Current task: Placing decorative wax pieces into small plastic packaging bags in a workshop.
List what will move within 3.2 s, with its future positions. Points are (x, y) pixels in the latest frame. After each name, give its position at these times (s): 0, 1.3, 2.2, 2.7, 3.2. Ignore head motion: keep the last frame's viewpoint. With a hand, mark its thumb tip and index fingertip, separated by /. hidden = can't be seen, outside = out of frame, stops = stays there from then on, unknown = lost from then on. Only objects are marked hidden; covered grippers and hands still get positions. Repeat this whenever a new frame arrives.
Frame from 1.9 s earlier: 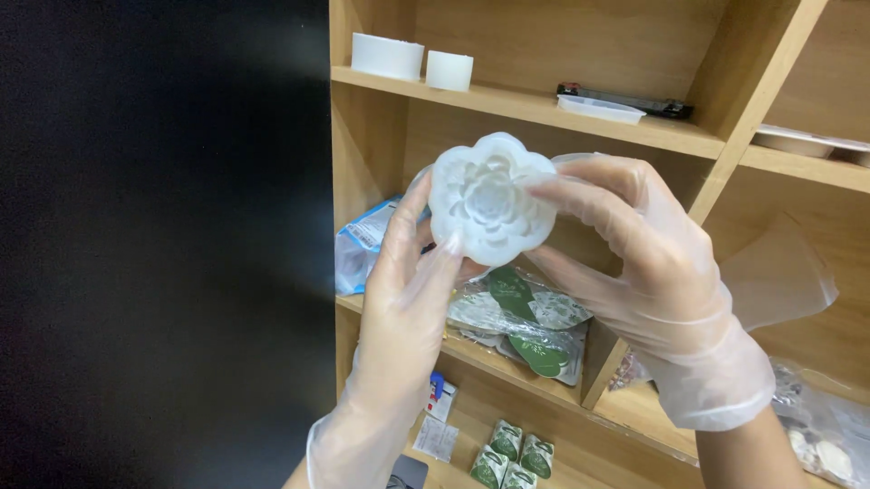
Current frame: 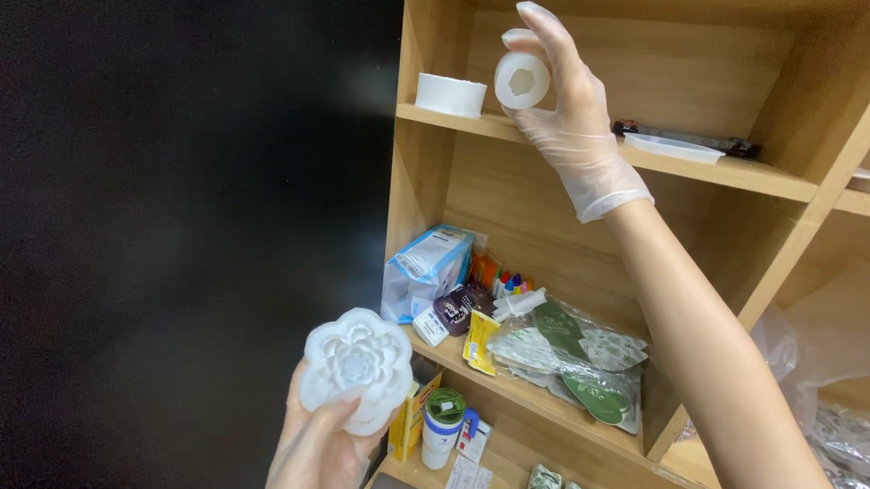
large translucent flower-shaped silicone mold: (356, 369) (350, 297) (339, 314) stops
wide white cylindrical rose mold: (450, 95) (459, 34) (473, 88) (468, 97) (468, 97)
left hand: (351, 446)/(340, 388) (358, 233)/(371, 266) (351, 248)/(362, 274) (351, 257)/(360, 282) (355, 265)/(361, 282)
right hand: (505, 97)/(523, 10) (464, 88)/(488, 64) (466, 98)/(499, 63) unknown

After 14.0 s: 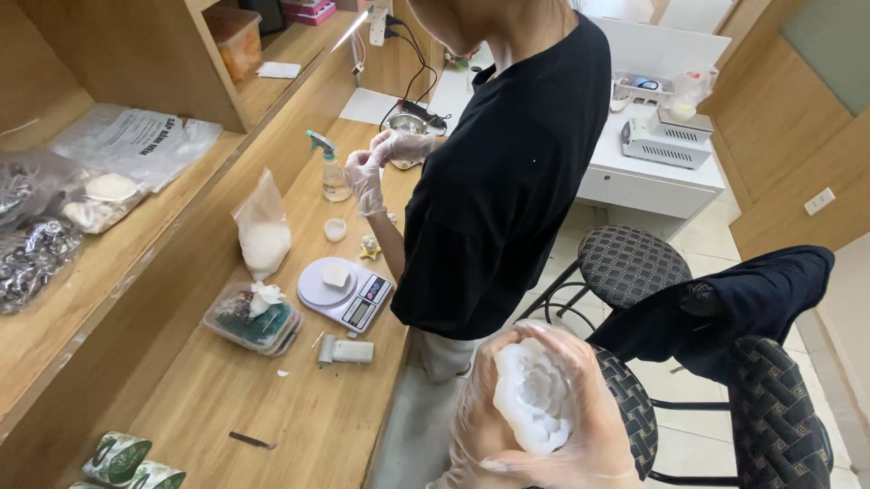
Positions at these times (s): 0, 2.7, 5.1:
large translucent flower-shaped silicone mold: (533, 394) outside outside
right hand: (488, 444)/(539, 328) outside unknown

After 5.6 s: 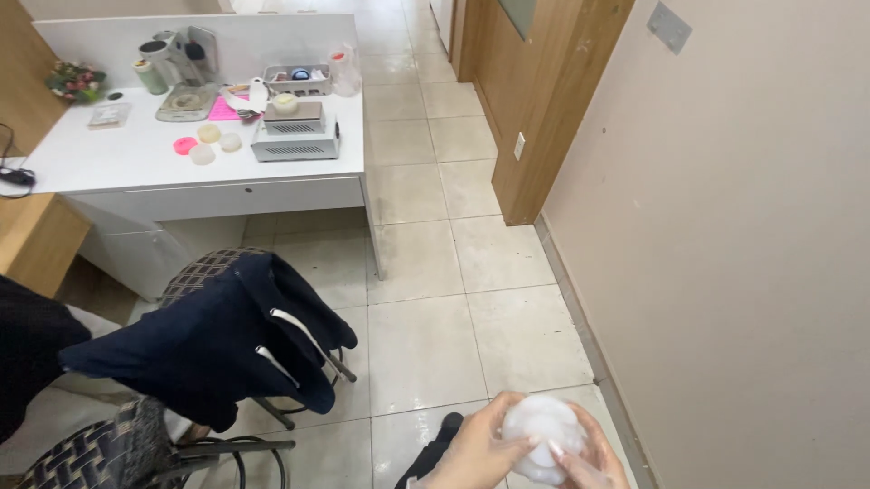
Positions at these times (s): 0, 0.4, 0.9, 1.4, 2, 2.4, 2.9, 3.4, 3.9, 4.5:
large translucent flower-shaped silicone mold: (544, 435) (543, 257) (499, 174) (529, 128) (522, 156) (475, 106) (414, 74) (362, 40) (350, 22) (308, 45)
left hand: (533, 445)/(528, 410) (532, 256)/(527, 237) (492, 178)/(480, 165) (534, 132)/(513, 117) (523, 153)/(512, 154) (475, 105)/(464, 105) (409, 79)/(400, 74) (361, 46)/(350, 48) (341, 38)/(338, 45) (301, 44)/(299, 52)
right hand: (559, 451)/(565, 409) (551, 268)/(561, 247) (503, 180)/(505, 162) (534, 141)/(529, 128) (531, 153)/(517, 160) (484, 105)/(474, 106) (414, 74)/(411, 74) (369, 43)/(359, 38) (368, 15)/(351, 12) (316, 46)/(307, 51)

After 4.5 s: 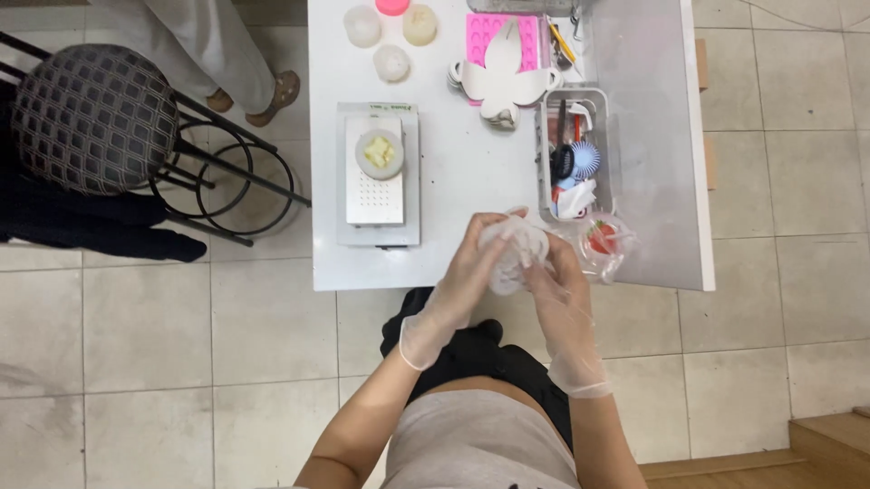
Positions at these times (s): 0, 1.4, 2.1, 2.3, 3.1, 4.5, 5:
large translucent flower-shaped silicone mold: (513, 253) (350, 18) (329, 17) (329, 17) (328, 22) (358, 4) (367, 25)
small round translucent silicone mold: (391, 62) (391, 62) (377, 34) (381, 23) outside stops
left hand: (504, 240)/(510, 224) (357, 42)/outside (363, 31)/(388, 12) (379, 27)/(391, 16) (347, 49)/outside (387, 30)/outside (391, 9)/outside
right hand: (530, 267)/(530, 240) (430, 111)/(443, 83) (422, 118)/(433, 92) stops

